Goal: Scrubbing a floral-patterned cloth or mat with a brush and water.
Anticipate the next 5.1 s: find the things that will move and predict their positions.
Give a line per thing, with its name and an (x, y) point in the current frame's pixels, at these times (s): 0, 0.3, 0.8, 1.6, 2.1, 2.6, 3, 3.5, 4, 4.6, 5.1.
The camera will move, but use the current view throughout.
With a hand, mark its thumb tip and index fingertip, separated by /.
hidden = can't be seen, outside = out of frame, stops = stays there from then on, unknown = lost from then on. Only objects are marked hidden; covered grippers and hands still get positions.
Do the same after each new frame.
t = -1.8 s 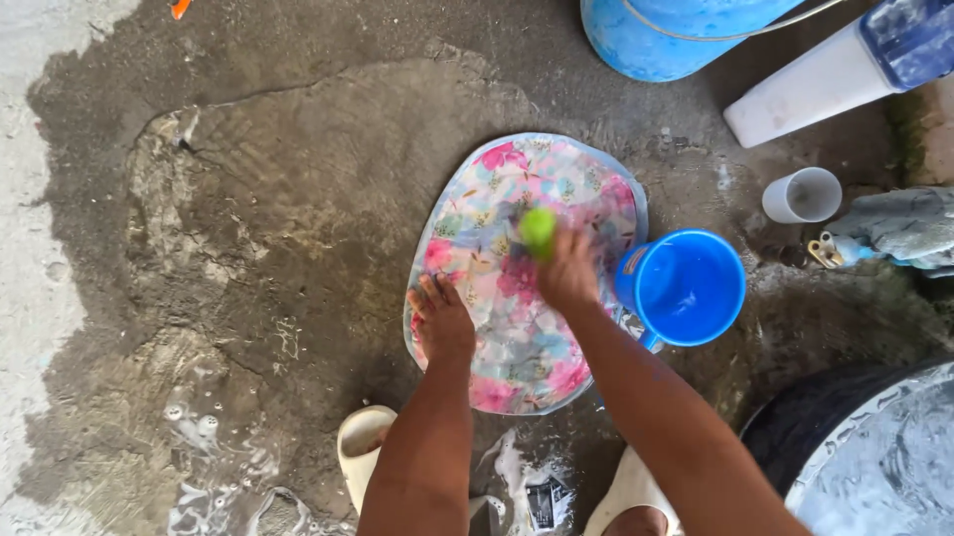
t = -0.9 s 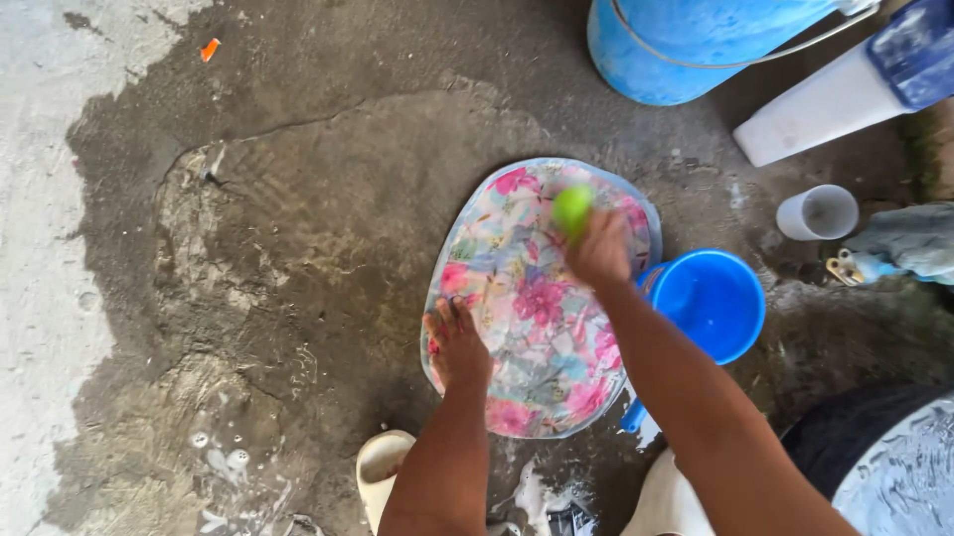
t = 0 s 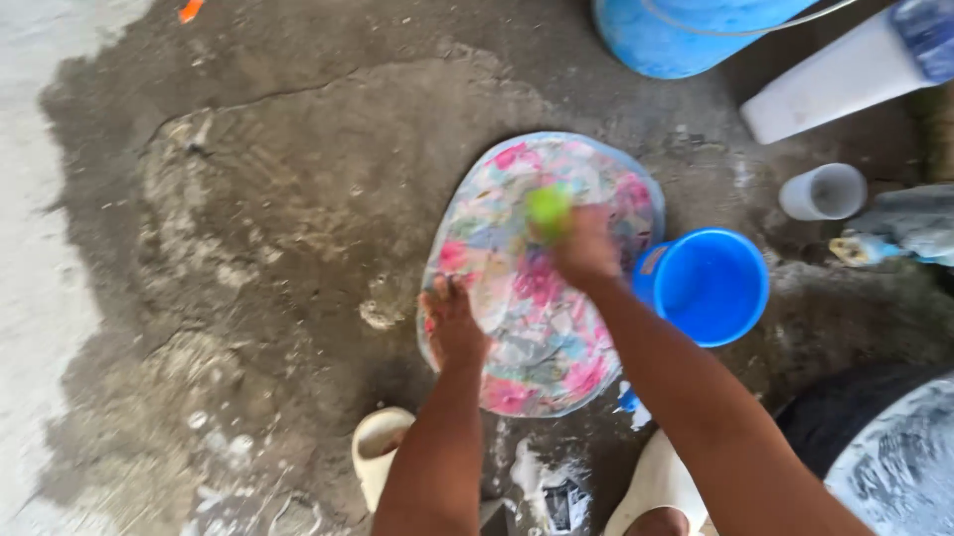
green scrub brush: (549, 213) (526, 322) (562, 279) (629, 208) (580, 307) (596, 322) (531, 298) (501, 248) (497, 277) (487, 349) (520, 320)
blue water dipper: (707, 287) (707, 287) (755, 289) stops
left hand: (483, 330)/(458, 276) (489, 337)/(455, 279) (495, 349)/(455, 283) (490, 350)/(453, 288) (486, 347)/(456, 289) (482, 376)/(445, 332) (468, 374)/(441, 336) (470, 393)/(442, 335) (477, 404)/(442, 337) (481, 401)/(438, 338) (479, 356)/(437, 337)
right hand: (545, 258)/(540, 232) (542, 339)/(557, 298) (569, 304)/(593, 274) (610, 240)/(617, 222) (577, 348)/(573, 327) (575, 363)/(573, 344) (544, 327)/(537, 294) (494, 282)/(502, 246) (519, 302)/(524, 264) (525, 338)/(519, 302) (554, 321)/(546, 286)

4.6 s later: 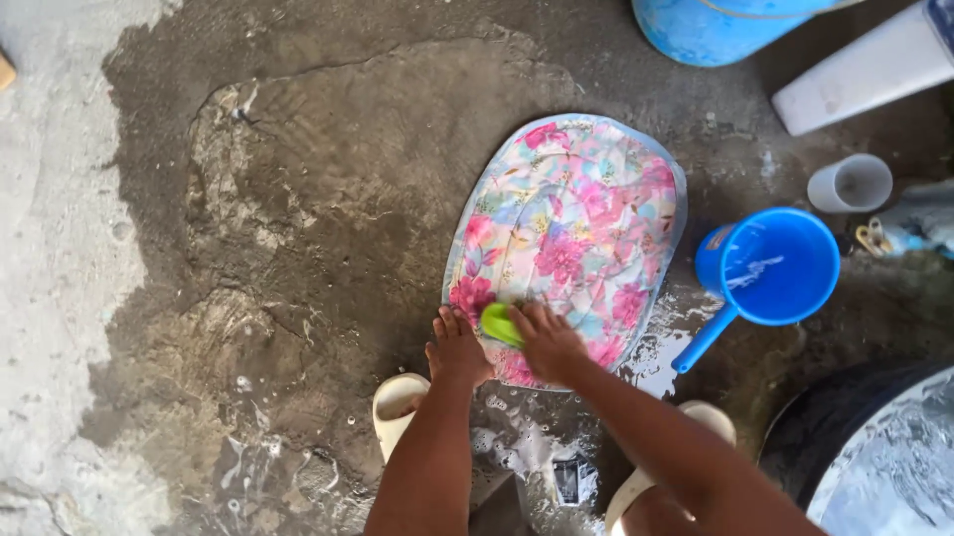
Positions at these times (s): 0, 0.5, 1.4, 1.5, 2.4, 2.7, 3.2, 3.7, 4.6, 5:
green scrub brush: (502, 323) (536, 298) (550, 225) (554, 257) (655, 217) (808, 193) (662, 320) (659, 329) (665, 202) (567, 292)
floral oval mat: (565, 250) (565, 250) (565, 250) (565, 250) (646, 323) (651, 275) (609, 289) (611, 287) (611, 257) (611, 257)
left hand: (492, 372)/(454, 309) (492, 331)/(452, 309) (526, 310)/(492, 241) (513, 283)/(465, 241) (617, 360)/(600, 295) (676, 367)/(671, 290) (622, 397)/(615, 349) (612, 366)/(602, 324) (550, 305)/(549, 258) (546, 312)/(534, 258)
right hand: (541, 314)/(537, 280) (570, 302)/(565, 266) (559, 252)/(574, 210) (553, 276)/(574, 238) (621, 238)/(634, 220) (740, 226)/(747, 195) (639, 338)/(665, 307) (653, 329)/(670, 301) (643, 247)/(676, 205) (588, 307)/(584, 270)

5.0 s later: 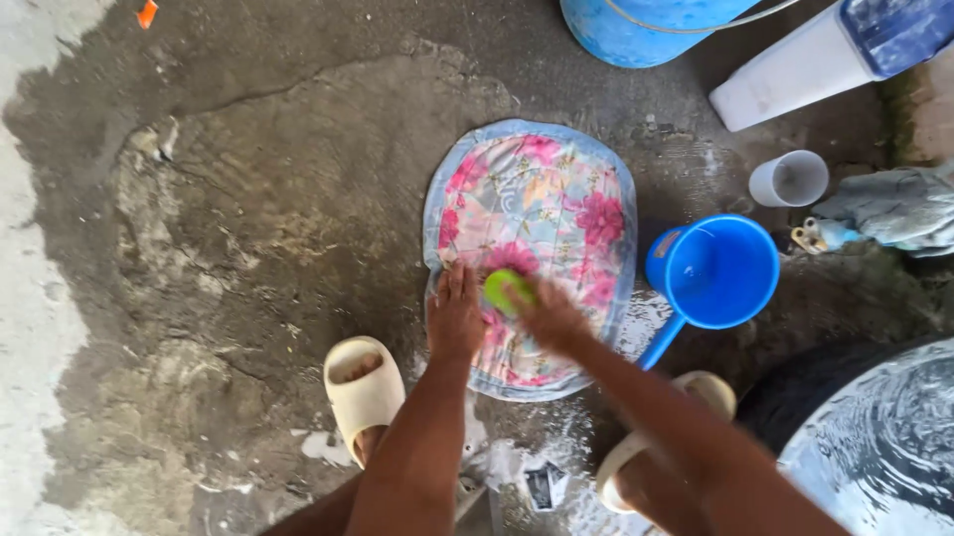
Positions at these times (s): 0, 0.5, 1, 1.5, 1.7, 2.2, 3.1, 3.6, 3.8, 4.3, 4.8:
green scrub brush: (507, 292) (518, 275) (542, 190) (500, 160) (472, 207) (584, 233) (595, 305) (581, 285) (502, 360) (494, 359) (487, 268)
left hand: (488, 315)/(468, 264) (475, 298)/(466, 262) (474, 301)/(465, 259) (470, 302)/(464, 259) (472, 304)/(465, 258) (470, 303)/(464, 261) (494, 365)/(465, 299) (474, 351)/(467, 305) (469, 347)/(469, 317) (473, 333)/(462, 291) (463, 265)/(444, 234)
right hand: (529, 304)/(520, 268) (537, 288)/(526, 262) (559, 229)/(533, 201) (501, 202)/(506, 165) (510, 218)/(495, 194) (582, 260)/(574, 237) (584, 339)/(603, 301) (568, 324)/(556, 298) (529, 377)/(499, 346) (521, 368)/(490, 339) (516, 276)/(504, 249)

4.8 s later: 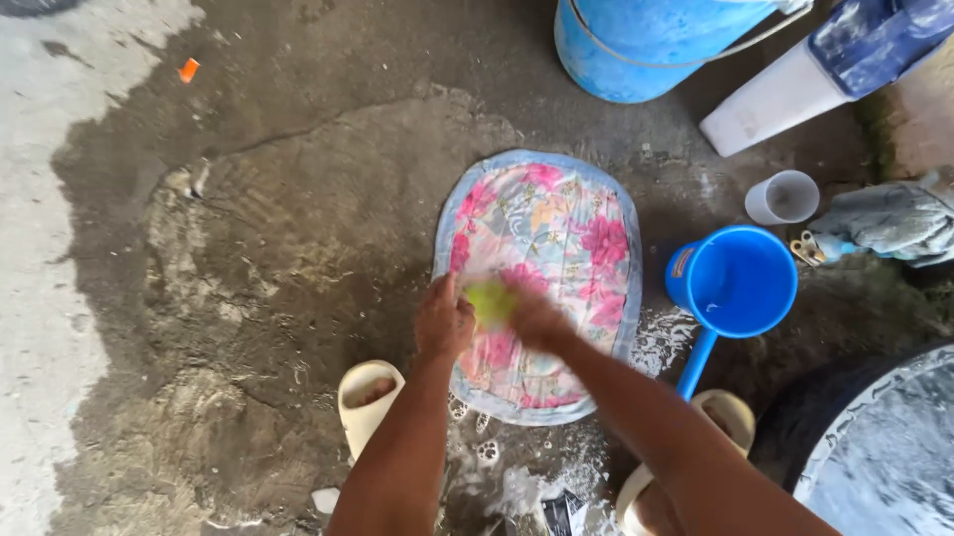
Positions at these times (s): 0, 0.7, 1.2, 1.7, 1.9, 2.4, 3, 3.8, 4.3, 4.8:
green scrub brush: (490, 302) (552, 286) (524, 299) (509, 314) (585, 203) (554, 231) (532, 324) (557, 216) (530, 302) (524, 290)
left hand: (467, 299)/(449, 270) (494, 313)/(481, 259) (504, 323)/(479, 261) (499, 325)/(470, 263) (482, 317)/(475, 269) (477, 310)/(468, 274) (479, 309)/(485, 274) (477, 321)/(484, 281) (479, 326)/(482, 285) (479, 328)/(478, 291)
right hand: (518, 310)/(506, 284) (566, 310)/(565, 277) (552, 313)/(542, 272) (535, 305)/(526, 278) (567, 242)/(569, 202) (556, 262)/(559, 216) (558, 328)/(548, 296) (583, 244)/(581, 216) (555, 297)/(552, 260) (553, 285)/(547, 264)

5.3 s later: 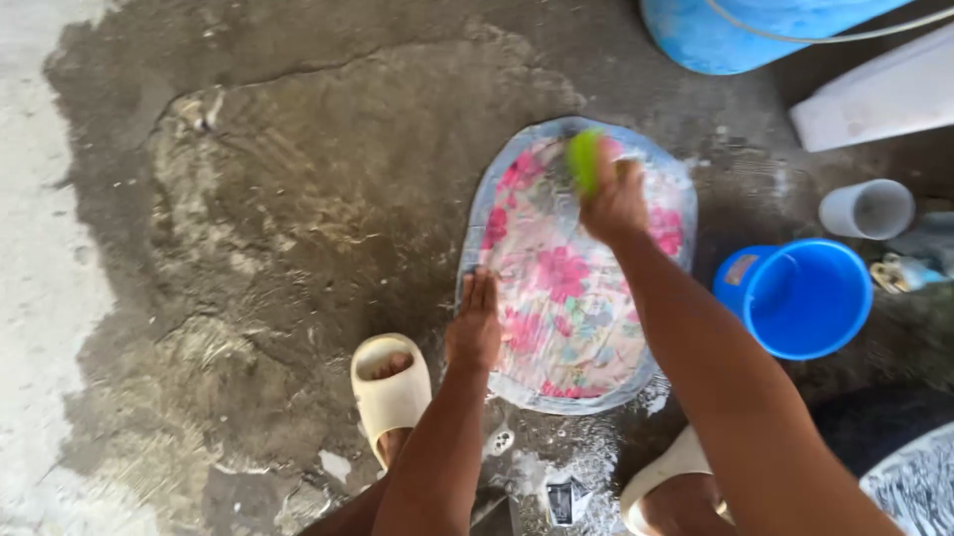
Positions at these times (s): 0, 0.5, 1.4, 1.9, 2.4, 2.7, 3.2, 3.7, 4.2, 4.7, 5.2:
green scrub brush: (587, 162) (502, 183) (459, 264) (580, 169) (522, 179) (515, 181) (574, 173) (672, 195) (686, 218) (675, 240) (678, 248)
left hand: (489, 323)/(486, 277) (497, 326)/(484, 283) (488, 328)/(478, 284) (492, 260)/(494, 207) (503, 225)/(502, 188) (508, 223)/(504, 192) (508, 235)/(507, 191) (518, 255)/(512, 203) (527, 333)/(523, 258) (527, 336)/(521, 263) (514, 316)/(519, 263)
right hand: (567, 218)/(565, 201) (525, 215)/(524, 193) (493, 266)/(458, 221) (554, 211)/(572, 151) (528, 201)/(537, 144) (538, 205)/(540, 144) (581, 210)/(583, 160) (624, 227)/(640, 197) (655, 245)/(704, 209) (644, 268)/(695, 229) (641, 267)/(713, 241)

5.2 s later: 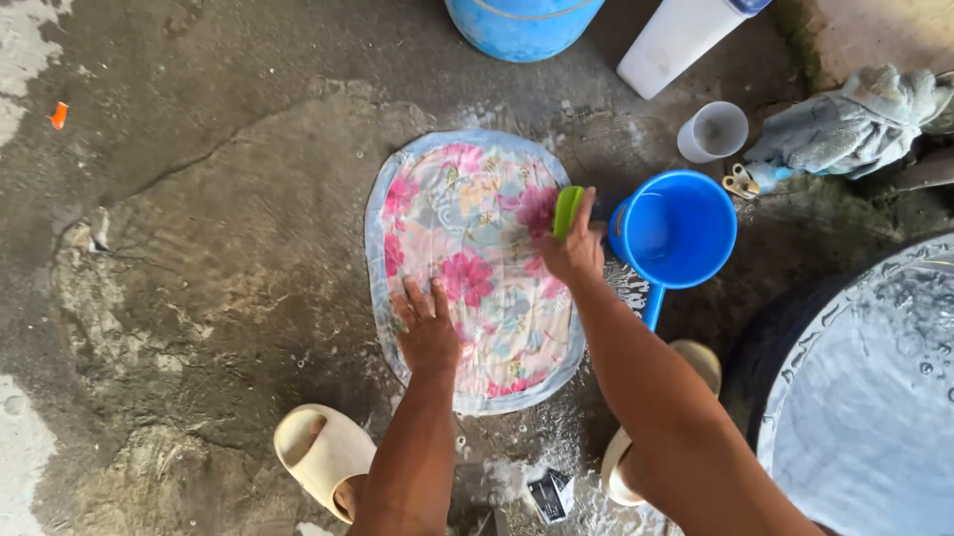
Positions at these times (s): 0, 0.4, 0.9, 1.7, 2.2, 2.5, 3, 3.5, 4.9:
green scrub brush: (568, 214) (573, 241) (542, 278) (528, 321) (509, 348) (483, 308) (497, 248) (512, 254) (452, 304)
left hand: (446, 329)/(433, 279) (458, 337)/(435, 282) (451, 339)/(458, 286) (437, 389)/(421, 343) (429, 398)/(418, 357) (422, 373)/(411, 340) (431, 372)/(415, 324) (424, 345)/(420, 307) (431, 349)/(416, 305)
right hand: (543, 243)/(595, 197) (552, 271)/(595, 226) (532, 302)/(564, 262) (521, 360)/(524, 322) (506, 375)/(517, 338) (488, 335)/(481, 316) (487, 285)/(477, 254) (507, 290)/(512, 268) (489, 282)/(480, 262)

